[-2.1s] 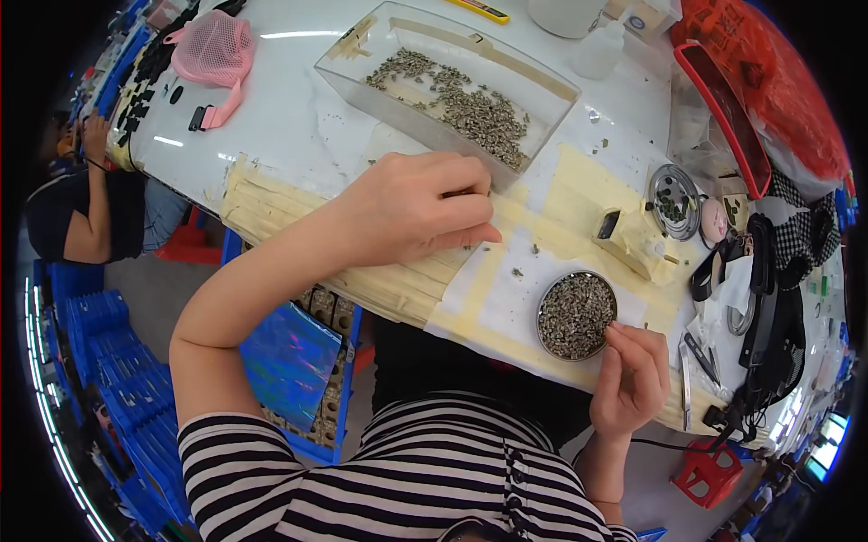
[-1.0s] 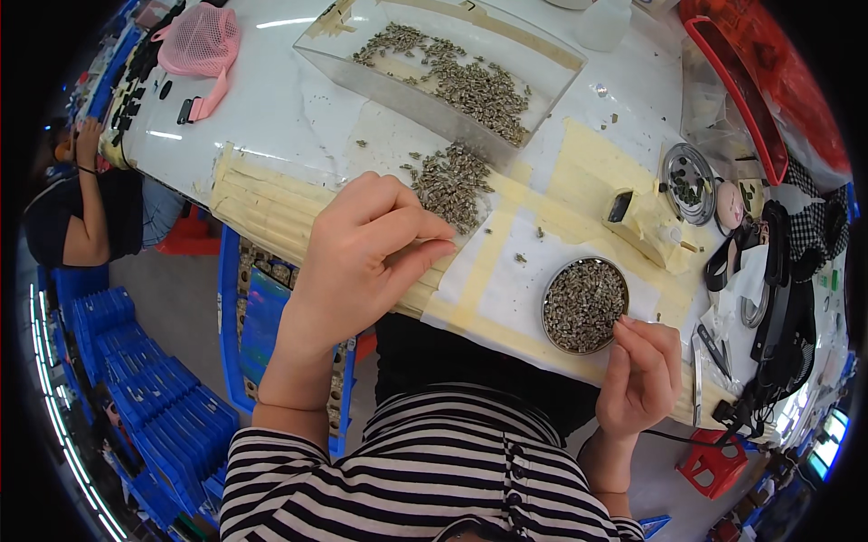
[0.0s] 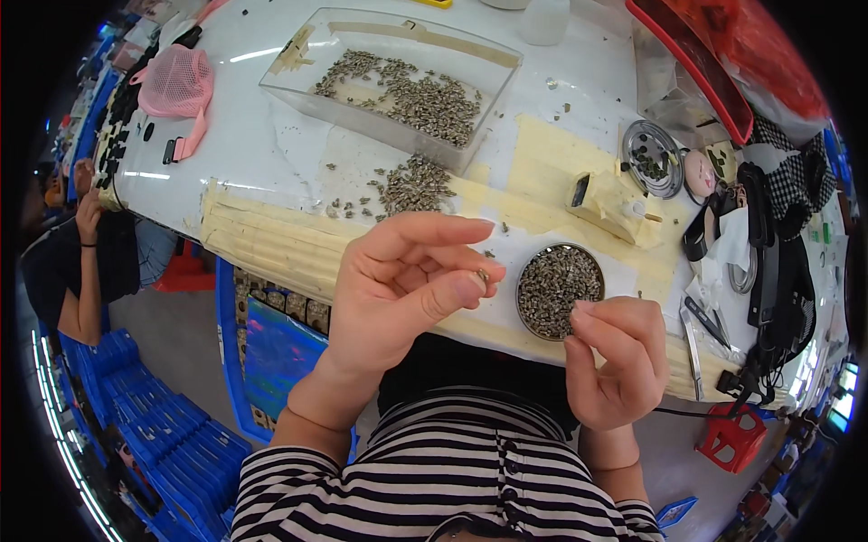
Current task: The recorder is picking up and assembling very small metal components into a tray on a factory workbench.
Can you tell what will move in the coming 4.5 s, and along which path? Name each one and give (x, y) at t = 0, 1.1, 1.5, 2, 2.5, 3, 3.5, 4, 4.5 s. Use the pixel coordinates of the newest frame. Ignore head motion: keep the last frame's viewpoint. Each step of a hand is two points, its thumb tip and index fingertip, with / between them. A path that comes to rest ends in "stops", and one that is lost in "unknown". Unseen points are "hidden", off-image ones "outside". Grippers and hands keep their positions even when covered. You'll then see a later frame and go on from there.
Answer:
tiny metal component: (483, 276) (553, 309) (557, 297) (562, 289) (567, 303) hidden hidden hidden hidden
left hand: (472, 285)/(469, 213) (533, 317)/(547, 299) (537, 309)/(545, 287) (545, 300)/(549, 283) (552, 312)/(558, 292) (560, 318)/(569, 297) (473, 234)/(471, 217) (384, 196)/(381, 187) (384, 196)/(386, 182)
right hand: (564, 327)/(573, 311) (551, 311)/(565, 293) (557, 303)/(572, 287) (555, 298)/(575, 281) (559, 299)/(572, 286) (586, 295)/(597, 286) (632, 297)/(635, 284) unknown

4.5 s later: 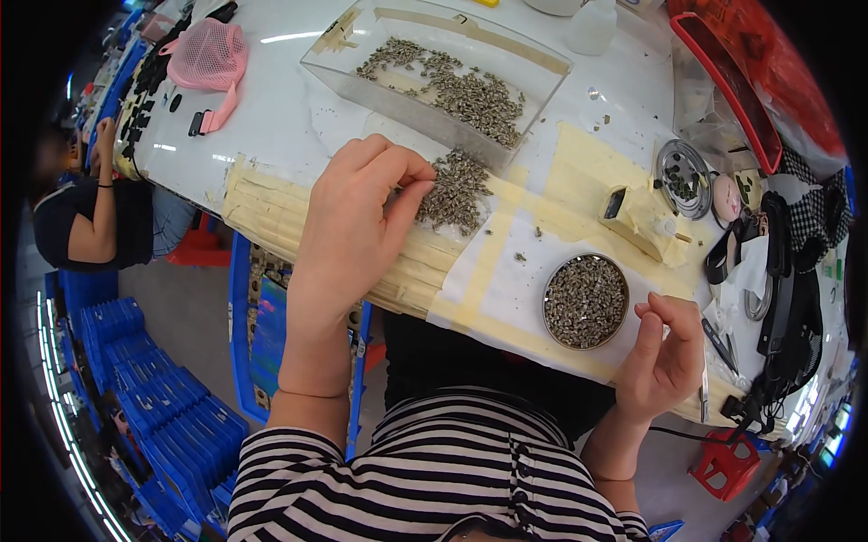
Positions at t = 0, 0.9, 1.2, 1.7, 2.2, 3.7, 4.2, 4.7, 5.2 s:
tiny metal component: hidden hidden (497, 241) (581, 313) (590, 313) (576, 318) (555, 392) (563, 380) (571, 368)
left hand: (419, 187)/(423, 173) (425, 179)/(425, 171) (482, 251)/(473, 229) (565, 319)/(562, 277) (573, 312)/(586, 295) (569, 342)/(570, 317) (548, 401)/(541, 392) (562, 387)/(559, 377) (568, 382)/(565, 372)
right hand: (645, 310)/(650, 297) (639, 309)/(647, 296) (611, 316)/(621, 306) (579, 313)/(596, 303) (591, 316)/(603, 308) (575, 332)/(588, 310) (552, 390)/(558, 374) (563, 368)/(575, 353) (570, 368)/(582, 348)

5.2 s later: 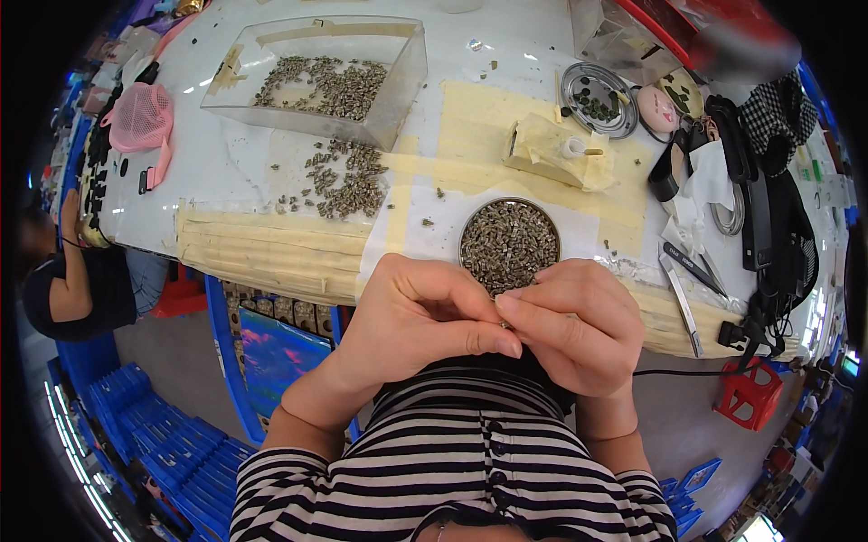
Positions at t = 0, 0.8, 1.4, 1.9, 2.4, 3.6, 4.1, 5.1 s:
tiny metal component: (506, 324) (517, 293) (513, 281) (517, 281) (524, 270) hidden hidden hidden
tiny metal component: hidden hidden hidden hidden hidden (377, 205) (521, 292) (522, 295)
left hand: (506, 339)/(500, 329) (495, 304)/(502, 283) (493, 294)/(498, 270) (495, 291)/(503, 268) (506, 279)/(510, 258) (364, 210)/(355, 210) (469, 256)/(489, 241) (506, 298)/(514, 278)
right hand: (510, 325)/(505, 298) (525, 298)/(525, 269) (516, 298)/(524, 268) (518, 288)/(527, 263) (525, 276)/(537, 257) (536, 280)/(545, 261) (515, 294)/(532, 275) (529, 295)/(542, 287)

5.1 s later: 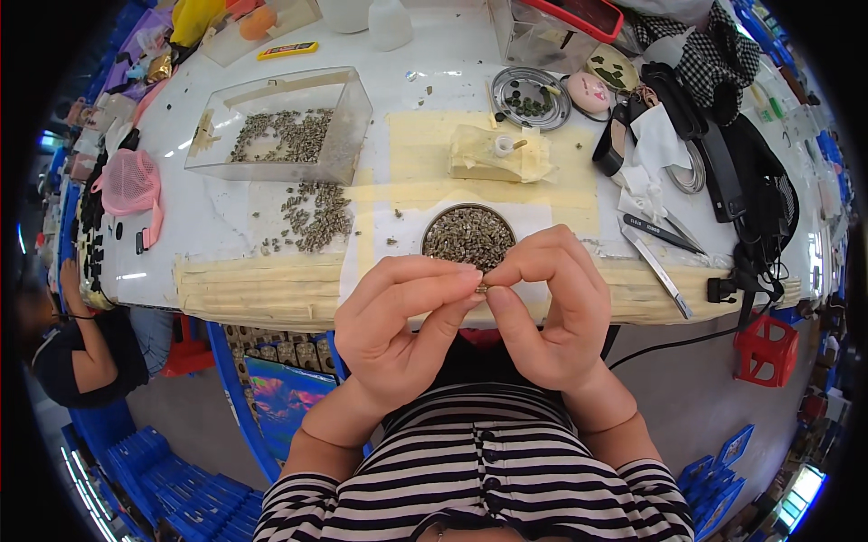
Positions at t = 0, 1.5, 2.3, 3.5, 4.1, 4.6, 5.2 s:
tiny metal component: (481, 287) (450, 264) hidden (496, 246) (488, 249) (482, 236) (475, 215)
thin pin tool with a tape-wrapped handle: (519, 144) (519, 144) (519, 144) (519, 144) (519, 144) (519, 144) (557, 155)
left hand: (470, 294)/(469, 272) (450, 276)/(440, 260) (454, 285)/(457, 273) (483, 254)/(482, 237) (476, 255)/(472, 237) (474, 243)/(469, 224) (463, 224)/(457, 208)
right hand: (489, 287)/(497, 275) (478, 280)/(471, 251) (481, 289)/(474, 262) (507, 249)/(509, 237) (499, 260)/(497, 235) (531, 225)/(533, 197) (559, 161)/(573, 149)

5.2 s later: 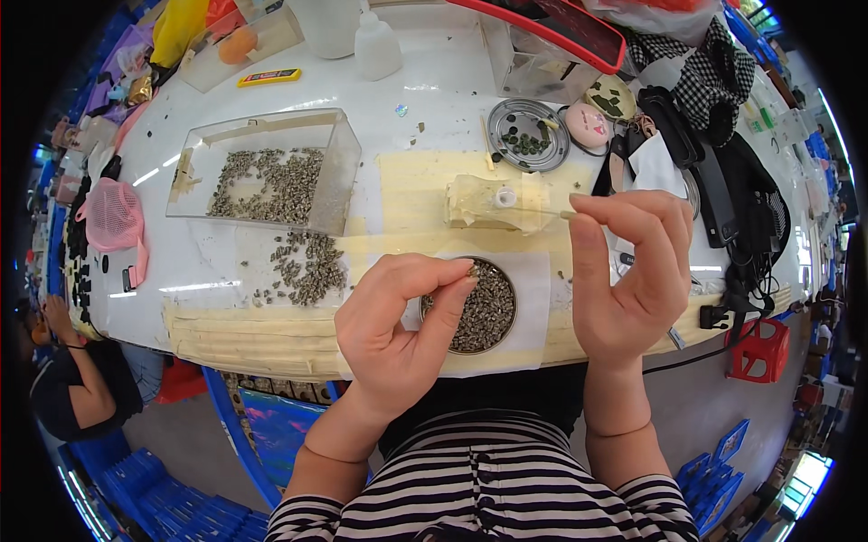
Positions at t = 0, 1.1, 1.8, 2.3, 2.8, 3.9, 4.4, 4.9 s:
tiny metal component: (473, 272) hidden hidden hidden hidden (487, 308) (486, 314) (484, 320)
thin pin tool with a tape-wrapped handle: (562, 214) (554, 245) (490, 161) stops
right hand: (561, 216)/(577, 206) (547, 230)/(562, 241) (481, 314)/(489, 293) (489, 291)/(510, 287) (490, 305)/(493, 308) (481, 306)/(492, 301) (481, 301)/(500, 294) (487, 311)/(495, 317)

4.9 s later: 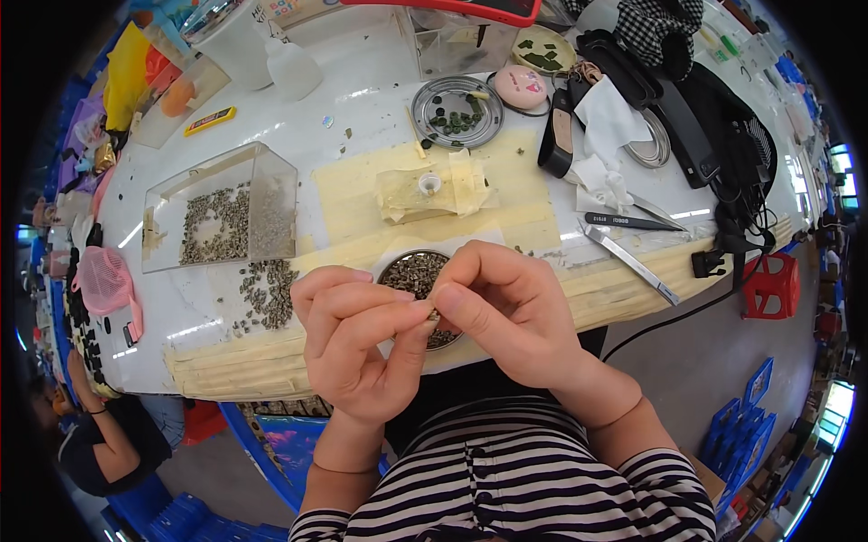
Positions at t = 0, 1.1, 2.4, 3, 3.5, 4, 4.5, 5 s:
tiny metal component: (433, 316) hidden (417, 359) (417, 343) (417, 327) (414, 323) (417, 325) (420, 313)
left hand: (433, 310)/(421, 304) (424, 376)/(410, 375) (412, 356)/(407, 362) (405, 346)/(403, 341) (412, 332)/(402, 327) (413, 328)/(402, 323) (412, 332)/(402, 327) (411, 321)/(404, 315)
right hand: (430, 307)/(444, 311) (420, 389)/(430, 381) (421, 360)/(438, 350) (422, 346)/(435, 339) (438, 339)/(427, 324) (438, 346)/(415, 329) (440, 344)/(422, 310) (444, 330)/(427, 300)

